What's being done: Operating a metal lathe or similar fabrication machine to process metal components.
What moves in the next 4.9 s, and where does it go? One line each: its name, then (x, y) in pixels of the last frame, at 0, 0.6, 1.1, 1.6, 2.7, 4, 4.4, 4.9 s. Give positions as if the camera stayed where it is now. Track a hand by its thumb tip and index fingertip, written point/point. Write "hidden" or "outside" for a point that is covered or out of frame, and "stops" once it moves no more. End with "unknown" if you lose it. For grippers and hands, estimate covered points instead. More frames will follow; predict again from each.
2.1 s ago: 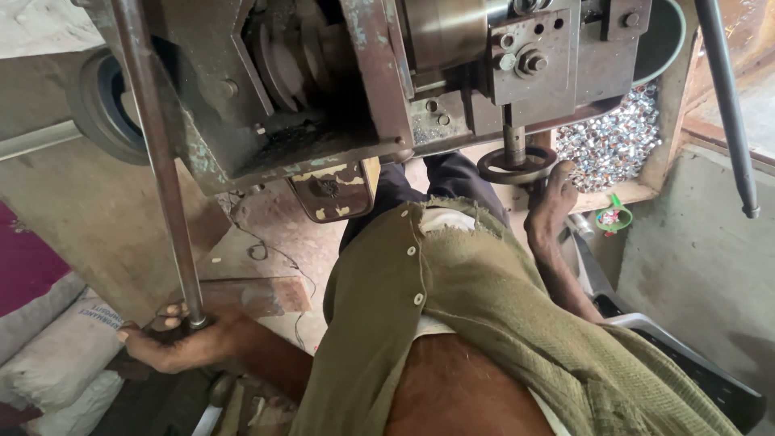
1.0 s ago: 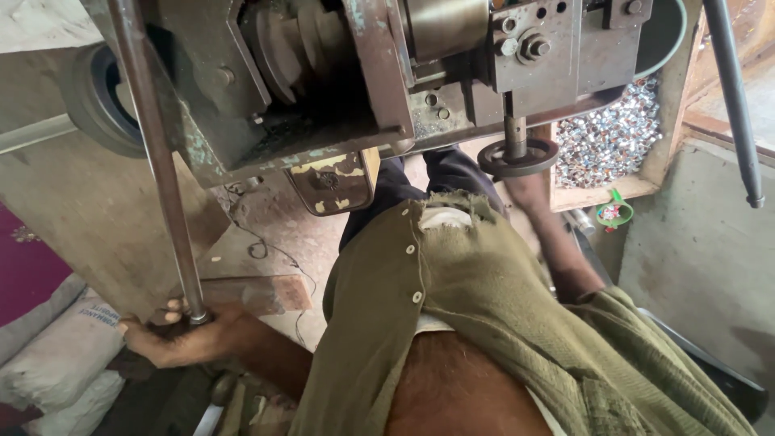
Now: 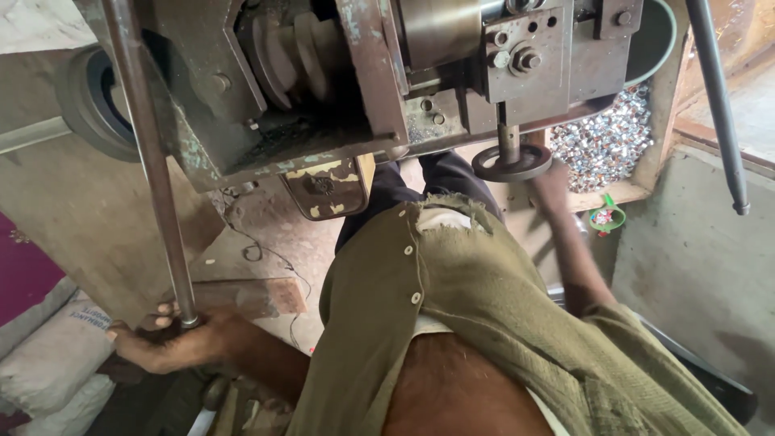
left hand: (163, 307)/(119, 335) (161, 313)/(122, 332) (163, 309)/(118, 337) (168, 306)/(126, 331) (162, 311)/(121, 336) (163, 312)/(124, 335) (177, 311)/(136, 335) (168, 312)/(127, 338)
right hand: (513, 171)/(507, 165) (570, 157)/(532, 167) (579, 150)/(538, 174) (529, 170)/(523, 166) (497, 179)/(491, 183) (498, 160)/(502, 160) (495, 171)/(490, 168) (522, 175)/(515, 167)

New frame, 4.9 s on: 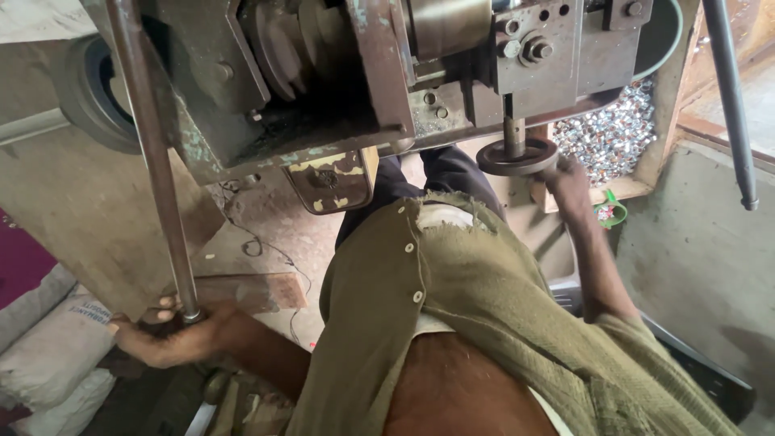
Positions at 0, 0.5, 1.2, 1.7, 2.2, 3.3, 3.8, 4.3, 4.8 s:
left hand: (165, 303)/(123, 329) (160, 301)/(116, 328) (157, 307)/(122, 329) (172, 294)/(124, 324) (181, 299)/(142, 324) (136, 327)/(112, 327) (123, 346)/(114, 318) (155, 305)/(115, 325) (179, 299)/(139, 324)
right hand: (522, 170)/(515, 162) (547, 154)/(523, 162) (588, 149)/(545, 174) (509, 164)/(507, 161) (504, 162)/(501, 161) (564, 157)/(534, 165) (576, 150)/(539, 169) (520, 159)/(516, 162) (501, 164)/(497, 162)

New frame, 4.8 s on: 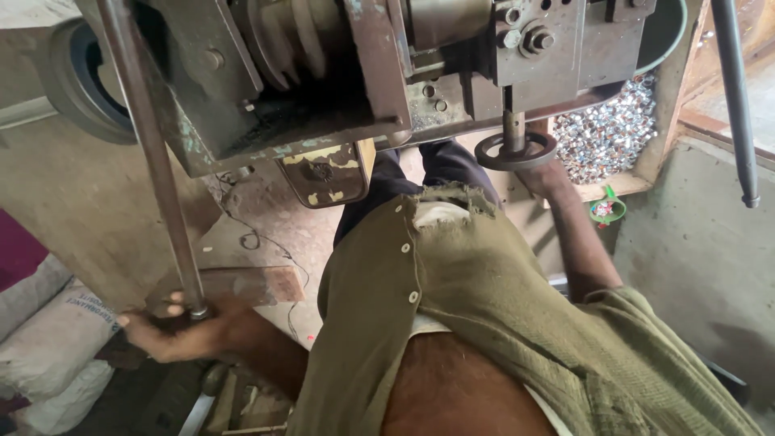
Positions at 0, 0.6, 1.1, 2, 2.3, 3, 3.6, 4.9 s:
left hand: (174, 293)/(134, 319) (150, 299)/(111, 324) (127, 339)/(110, 318) (155, 297)/(115, 322) (172, 297)/(131, 323) (153, 300)/(110, 327) (156, 294)/(112, 322) (169, 295)/(126, 323)
right hand: (501, 157)/(497, 155) (485, 172)/(480, 169) (576, 147)/(538, 162) (524, 153)/(525, 151) (482, 165)/(487, 171) (487, 165)/(495, 157) (582, 150)/(542, 173) (496, 158)/(494, 158)

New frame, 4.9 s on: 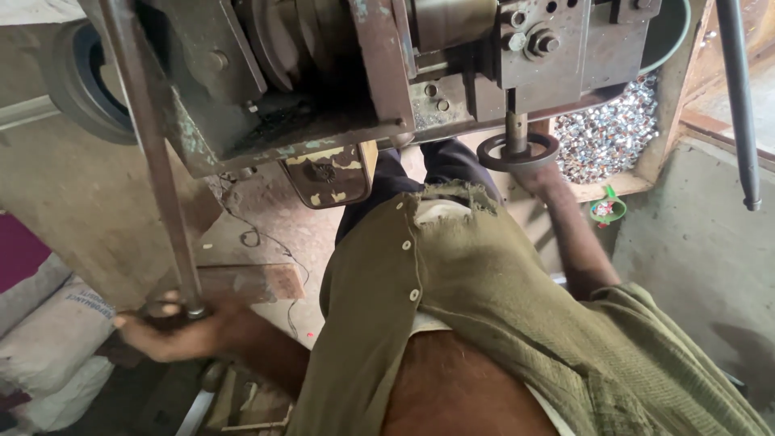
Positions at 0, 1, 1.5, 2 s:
right hand: (496, 158)/(494, 158) (578, 151)/(539, 152) (587, 147)/(546, 166) (545, 164)/(539, 162)

